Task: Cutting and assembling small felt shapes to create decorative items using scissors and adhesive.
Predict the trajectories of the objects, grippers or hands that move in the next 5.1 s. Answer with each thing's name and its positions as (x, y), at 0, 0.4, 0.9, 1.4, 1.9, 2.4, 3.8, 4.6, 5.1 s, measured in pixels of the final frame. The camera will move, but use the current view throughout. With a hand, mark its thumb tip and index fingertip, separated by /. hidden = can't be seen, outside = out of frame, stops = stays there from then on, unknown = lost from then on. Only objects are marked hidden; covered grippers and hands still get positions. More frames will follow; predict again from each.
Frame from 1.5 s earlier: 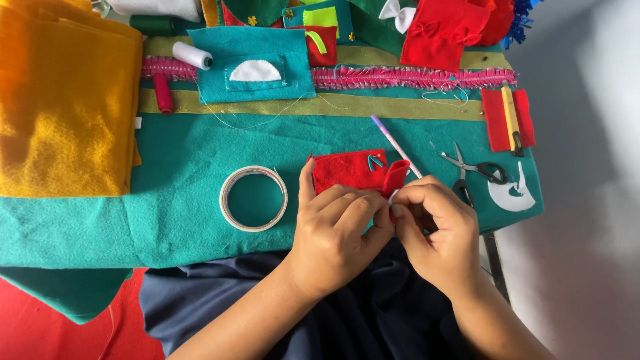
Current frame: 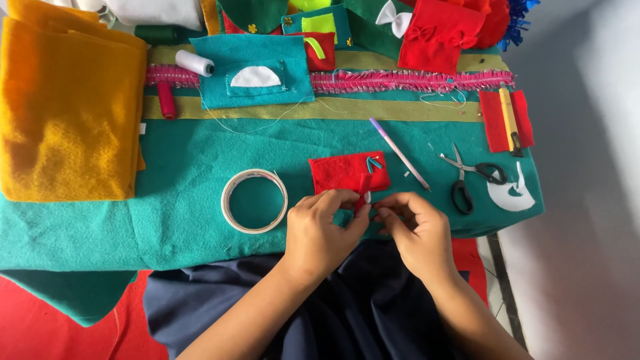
small red felt pouch: (363, 192) (364, 196) (368, 206) (373, 209) (374, 208) (374, 205) (371, 213) (381, 203) (335, 126)
white felt squiggle: (367, 198) (367, 202) (379, 204) (377, 205) (377, 203) (375, 206) (370, 203) (387, 207) (335, 121)
left hand: (366, 205)/(360, 198) (362, 207)/(357, 201) (366, 209)/(358, 183) (364, 214)/(359, 180) (363, 217)/(361, 180) (361, 215)/(358, 179) (360, 207)/(339, 175) (383, 219)/(385, 191) (332, 138)/(326, 112)
right hand: (381, 210)/(379, 205) (365, 211)/(390, 195) (390, 197)/(385, 199) (383, 198)/(384, 197) (386, 200)/(382, 198) (382, 201)/(382, 201) (367, 209)/(384, 221) (394, 186)/(389, 204) (404, 223)/(413, 209)

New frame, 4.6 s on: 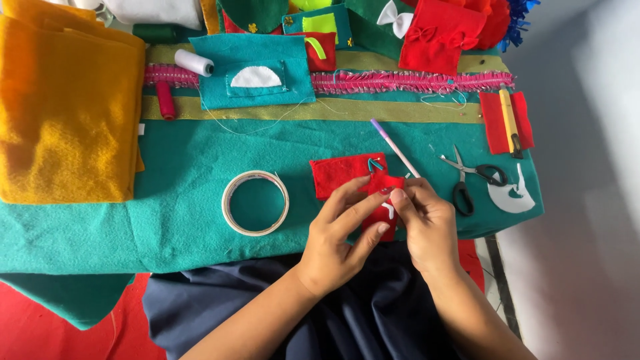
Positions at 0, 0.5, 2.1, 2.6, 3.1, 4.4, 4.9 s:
small red felt pouch: (382, 205) (336, 127) (339, 85) stops
white felt squiggle: (388, 209) (336, 122) (339, 78) stops
small white backing paper scrap: hidden (392, 229) (524, 172) (524, 185) hidden hidden hidden
left hand: (385, 221)/(387, 193) (333, 140)/(328, 113) (290, 219)/(264, 187) (289, 215)/(262, 185) (288, 215)/(264, 187) (285, 216)/(256, 188) (293, 228)/(244, 208)
right hand: (395, 188)/(389, 206) (404, 224)/(413, 211) (521, 175)/(523, 165) unknown

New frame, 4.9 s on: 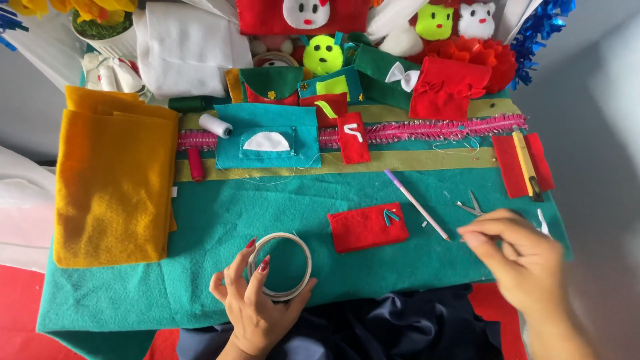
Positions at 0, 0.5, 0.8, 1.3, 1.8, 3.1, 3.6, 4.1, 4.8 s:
red felt pouch with teal V shapes: (368, 227) (368, 227) (366, 226) (387, 211) (387, 124) (386, 128) (387, 126) (405, 119) (326, 229)
roll of white tape: (280, 266) (266, 252) (248, 249) stops
left hand: (314, 279)/(267, 264) (294, 267)/(267, 260) (265, 275)/(266, 259) (289, 270)/(268, 256) (293, 270)/(275, 250) (295, 266)/(283, 240) (295, 266)/(283, 241) (304, 278)/(281, 257) (330, 239)/(330, 227)
right hand: (470, 236)/(463, 230) (399, 213)/(393, 201) (387, 222)/(398, 192) (409, 208)/(408, 200) (389, 147)/(391, 152) (398, 167)/(390, 140) (402, 160)/(405, 136) (448, 134)/(447, 125) (385, 219)/(386, 199)

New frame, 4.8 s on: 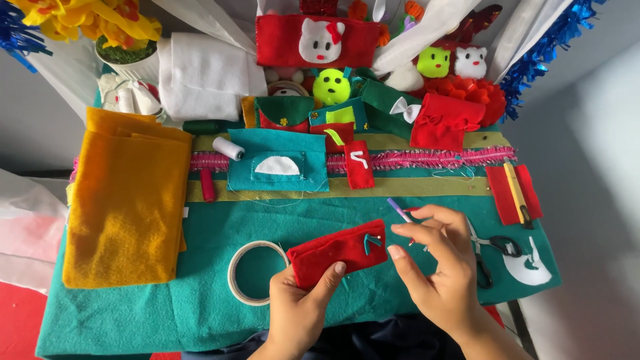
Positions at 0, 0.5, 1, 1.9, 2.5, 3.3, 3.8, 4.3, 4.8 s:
red felt pouch with teal V shapes: (337, 254) (338, 254) (357, 261) (368, 261) (367, 264) (367, 264) (366, 264) (368, 262) (365, 250)
left hand: (341, 264)/(340, 252) (339, 264)/(341, 253) (343, 266)/(355, 257) (361, 282)/(318, 238) (353, 321)/(342, 333) (345, 309)/(339, 274) (372, 343)/(368, 334) (363, 315)/(358, 293) (344, 299)/(339, 293)
right hand: (395, 247)/(396, 228) (404, 246)/(406, 245) (442, 220)/(437, 206) (422, 226)/(414, 215) (532, 226)/(541, 220) (471, 233)/(471, 227) (381, 276)/(372, 254) (382, 281)/(382, 240) (369, 263)/(360, 234)

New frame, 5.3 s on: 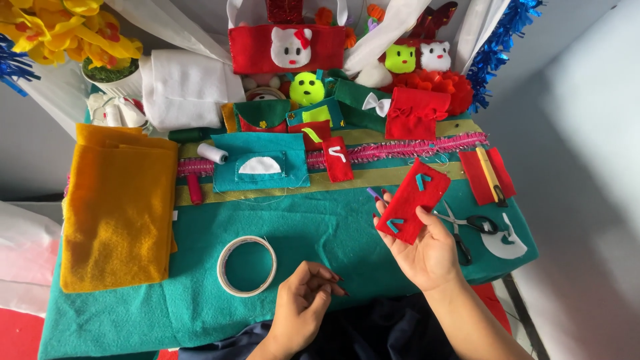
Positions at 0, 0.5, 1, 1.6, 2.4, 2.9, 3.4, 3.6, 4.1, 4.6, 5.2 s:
red felt pouch with teal V shapes: (413, 202) (368, 243) (329, 254) (338, 251) (371, 223) (376, 134) (367, 132) stops
thin teal felt scrap: hidden hidden (330, 322) (330, 322) (330, 322) hidden hidden hidden hidden (498, 221) (504, 226)
left hand: (326, 285)/(330, 280) (331, 288)/(323, 243) (329, 274)/(323, 231) (316, 290)/(335, 266) (288, 259)/(279, 251) (348, 332)/(318, 312) (304, 323)/(313, 312) (310, 311)/(310, 311) (374, 304)/(371, 306) (317, 281)/(328, 267) (325, 281)/(329, 266)
right hand: (418, 208)/(401, 190) (378, 236)/(354, 237) (343, 283)/(338, 291) (388, 240)/(369, 249) (396, 216)/(388, 215) (397, 132)/(401, 126) (394, 125)/(406, 111) (415, 144)/(407, 141) (368, 248)/(356, 258) (499, 206)/(493, 209) (517, 223)/(506, 218)

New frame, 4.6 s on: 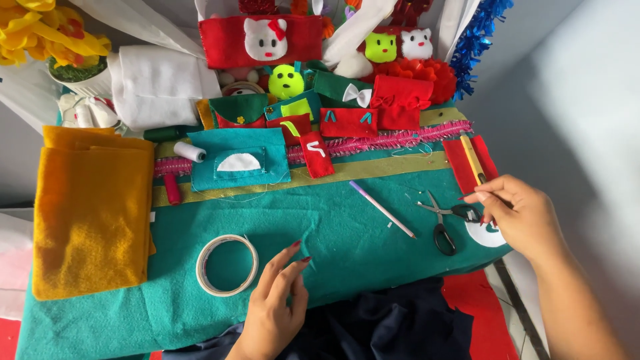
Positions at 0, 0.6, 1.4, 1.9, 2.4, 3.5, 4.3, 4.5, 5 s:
black-handled scissors: (445, 215) (445, 215) (442, 205) (377, 248) (388, 304) (338, 228) stops
left hand: (297, 276)/(307, 261) (307, 275)/(311, 260) (314, 272)/(317, 267) (380, 268)/(380, 264) (377, 323)/(377, 325) (329, 243)/(342, 220) (330, 245)/(341, 218) (330, 245)/(340, 217) (333, 250)/(336, 217)
right hand: (481, 193)/(476, 196) (501, 209)/(491, 205) (467, 217)/(468, 209) (387, 277)/(401, 286) (402, 267)/(401, 272) (497, 221)/(484, 213) (492, 225)/(481, 211) (480, 218)/(485, 222) (415, 204)/(421, 202)

